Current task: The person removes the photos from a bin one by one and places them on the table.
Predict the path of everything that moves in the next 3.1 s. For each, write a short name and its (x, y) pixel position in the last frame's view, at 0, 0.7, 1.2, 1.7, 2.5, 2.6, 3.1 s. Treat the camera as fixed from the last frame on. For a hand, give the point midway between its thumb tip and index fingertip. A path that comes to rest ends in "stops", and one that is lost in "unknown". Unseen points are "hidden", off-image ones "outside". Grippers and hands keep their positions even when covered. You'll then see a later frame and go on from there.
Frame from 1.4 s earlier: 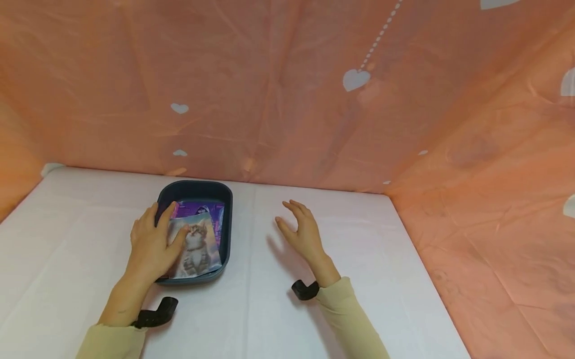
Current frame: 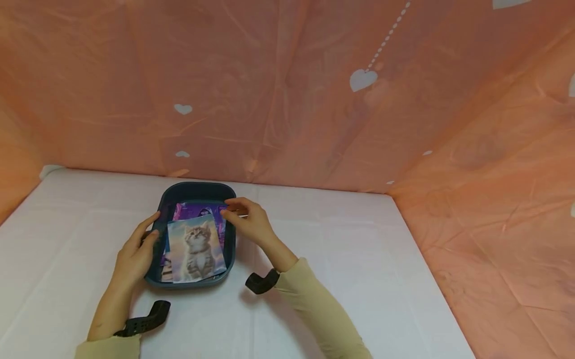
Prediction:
photo of a gray kitten on a pastel background: (196, 249) (196, 249) (195, 250) (194, 251) (204, 232) (208, 230) (241, 229)
right hand: (220, 208) (191, 206) (189, 212) (192, 216) (211, 199) (217, 198) (244, 197)

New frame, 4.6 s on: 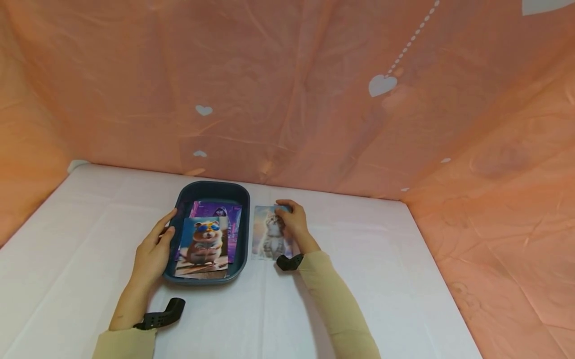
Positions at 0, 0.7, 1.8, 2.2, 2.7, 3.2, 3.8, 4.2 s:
right hand: (273, 205) (257, 195) (204, 208) (201, 219) (198, 225) (200, 224) (206, 221) (219, 209)

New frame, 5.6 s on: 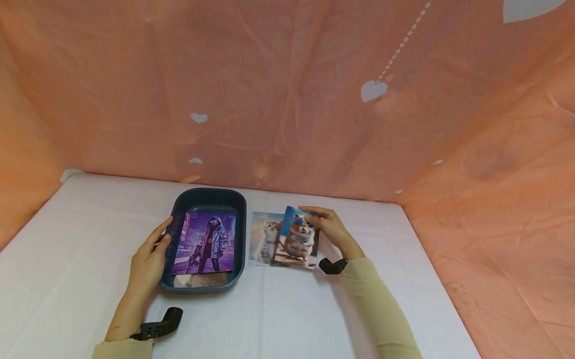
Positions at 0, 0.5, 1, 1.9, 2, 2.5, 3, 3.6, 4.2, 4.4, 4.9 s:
photo of a hamster in sunglasses: (296, 237) (309, 237) stops
right hand: (299, 212) (308, 215) (309, 212) (285, 203) (279, 203) (248, 199) (214, 205) (201, 212) (199, 218) stops

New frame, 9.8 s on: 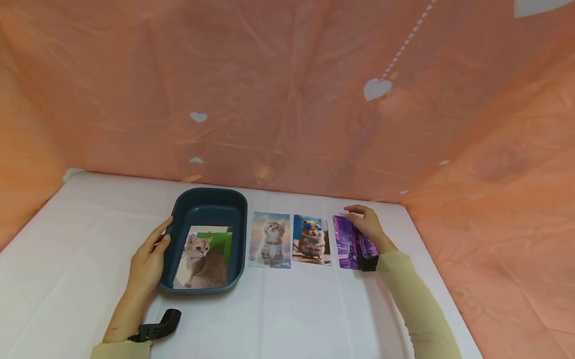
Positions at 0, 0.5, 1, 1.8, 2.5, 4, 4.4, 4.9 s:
photo of a cat on a green and white background: (204, 257) (204, 257) (204, 257) (204, 257) (204, 257) (203, 257) (213, 249) (232, 237)
right hand: (343, 212) (315, 214) (285, 208) (239, 195) (207, 211) (200, 232) (208, 220) (247, 209)

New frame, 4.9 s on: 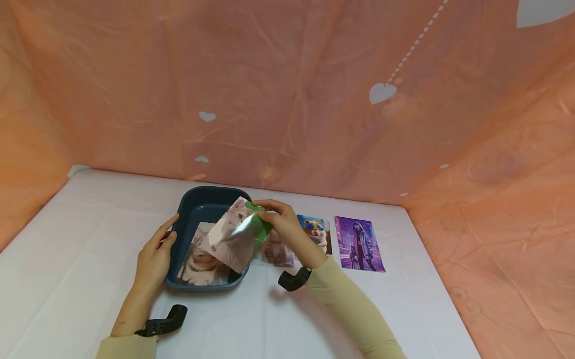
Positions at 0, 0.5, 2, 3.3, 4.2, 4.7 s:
photo of a cat on a green and white background: (236, 235) (264, 255) (271, 304) stops
right hand: (252, 208) (275, 227) (269, 268) (203, 219) (205, 221) (217, 208)

